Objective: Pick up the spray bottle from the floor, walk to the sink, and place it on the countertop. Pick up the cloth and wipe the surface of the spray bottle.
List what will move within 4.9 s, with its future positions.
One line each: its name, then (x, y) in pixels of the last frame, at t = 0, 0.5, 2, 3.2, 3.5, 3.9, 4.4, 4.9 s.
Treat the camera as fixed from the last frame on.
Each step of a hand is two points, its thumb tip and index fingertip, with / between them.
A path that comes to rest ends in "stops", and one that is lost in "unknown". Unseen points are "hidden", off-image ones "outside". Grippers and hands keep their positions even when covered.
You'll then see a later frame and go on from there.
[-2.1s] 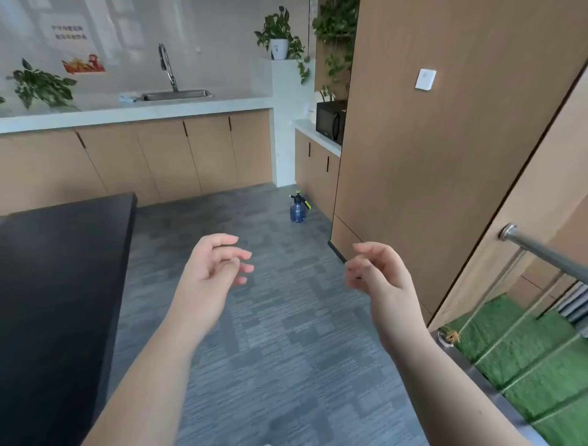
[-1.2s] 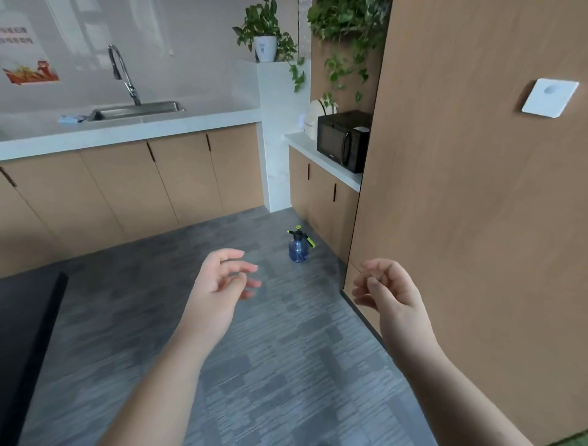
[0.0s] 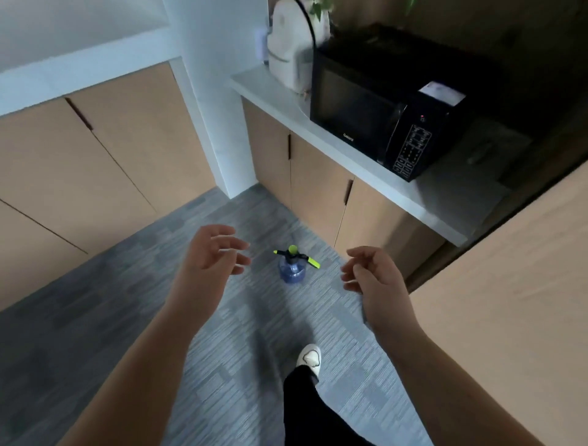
blue pump spray bottle: (293, 267) (293, 267) (219, 160) outside outside outside outside outside
left hand: (225, 255)/(235, 237) (266, 245)/(272, 236) (181, 142)/(173, 127) outside outside outside outside outside
right hand: (358, 272)/(346, 260) (309, 254)/(306, 246) (239, 126)/(238, 116) outside outside outside outside outside

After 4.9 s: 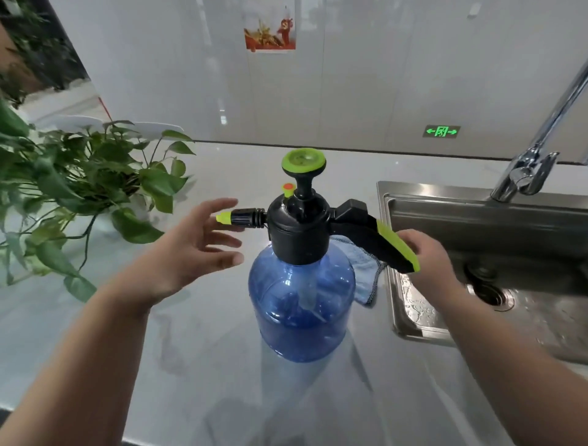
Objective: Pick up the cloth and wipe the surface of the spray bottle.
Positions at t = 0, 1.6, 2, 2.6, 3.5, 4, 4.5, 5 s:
blue pump spray bottle: (301, 267) (299, 276) (305, 271) (305, 262) (316, 260) (312, 264) (310, 264) (296, 258)
light blue cloth: (360, 271) hidden (405, 301) (340, 271) (306, 313) (288, 335) (361, 276) (305, 294)
left hand: (241, 260)/(242, 205) (292, 268)/(303, 213) (316, 259)/(317, 222) (314, 237)/(322, 224) (322, 235)/(327, 213) (320, 237)/(325, 214) (312, 242)/(321, 236) (303, 217)/(316, 210)

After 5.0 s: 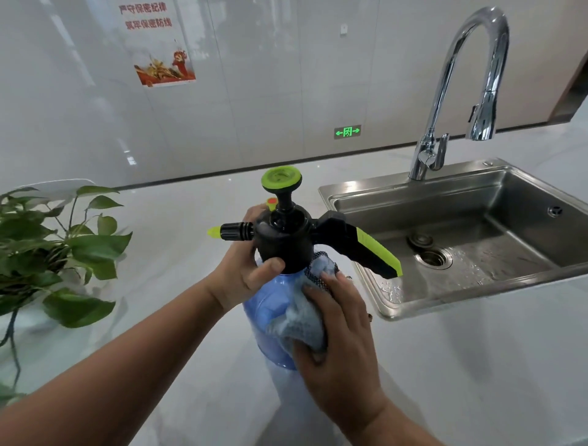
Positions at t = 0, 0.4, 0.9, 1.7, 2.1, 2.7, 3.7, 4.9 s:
blue pump spray bottle: (287, 280) (289, 275) (276, 273) (291, 269) (287, 282) (285, 288) (283, 278) (281, 279)
light blue cloth: (305, 313) (335, 280) (299, 310) (314, 335) (328, 269) (336, 283) (326, 278) (316, 288)
left hand: (289, 239)/(292, 229) (291, 244)/(286, 239) (286, 269)/(256, 223) (292, 248)/(272, 215) (251, 244)/(262, 226) (279, 261)/(276, 250) (301, 256)/(281, 265) (305, 261)/(277, 250)
right hand: (289, 331)/(305, 283) (319, 251)/(309, 255) (287, 320)/(296, 284) (295, 338)/(315, 305) (304, 236)/(300, 244) (320, 260)/(313, 264) (306, 254)/(298, 254) (303, 289)/(303, 261)

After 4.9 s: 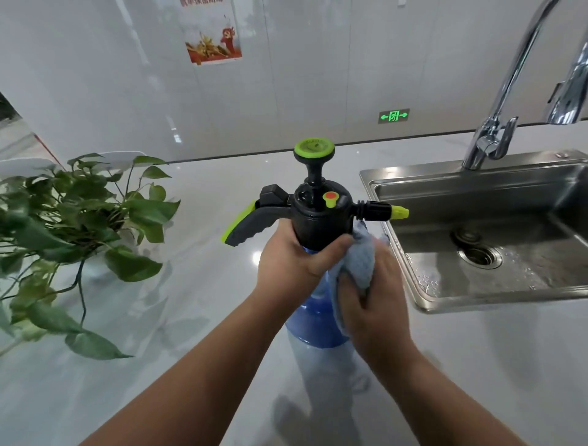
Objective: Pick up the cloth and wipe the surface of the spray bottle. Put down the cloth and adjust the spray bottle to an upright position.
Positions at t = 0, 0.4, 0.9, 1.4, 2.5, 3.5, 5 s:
blue pump spray bottle: (320, 256) (321, 263) (324, 253) (333, 262) (330, 167) (282, 183) (333, 214)
light blue cloth: (355, 269) (370, 263) (317, 303) (381, 269) (350, 318) (313, 354) (366, 331)
left hand: (346, 239)/(317, 228) (340, 246)/(325, 227) (344, 246)/(330, 224) (367, 241)/(333, 220) (357, 135)/(321, 126) (302, 153)/(282, 157) (339, 208)/(343, 183)
right hand: (341, 268)/(343, 241) (361, 245)/(354, 245) (298, 325)/(286, 286) (383, 255)/(367, 257) (348, 297)/(339, 288) (314, 375)/(300, 340) (390, 216)/(382, 199)

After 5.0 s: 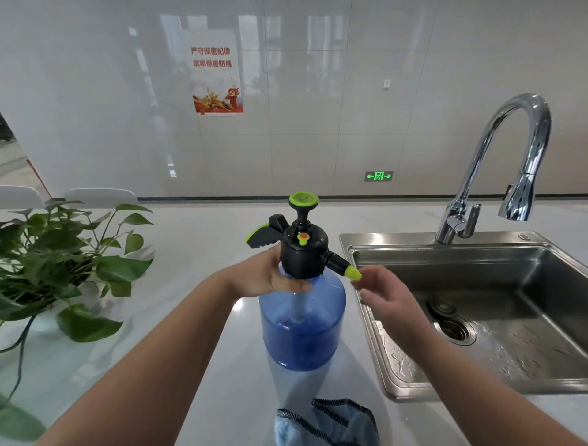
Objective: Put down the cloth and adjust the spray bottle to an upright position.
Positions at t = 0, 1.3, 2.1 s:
blue pump spray bottle: (303, 291) (306, 242) (304, 243)
left hand: (309, 286)/(315, 259) (301, 263)/(290, 222) (294, 256)/(283, 224)
right hand: (359, 295)/(352, 278) (313, 272)/(325, 228) (317, 258)/(327, 230)

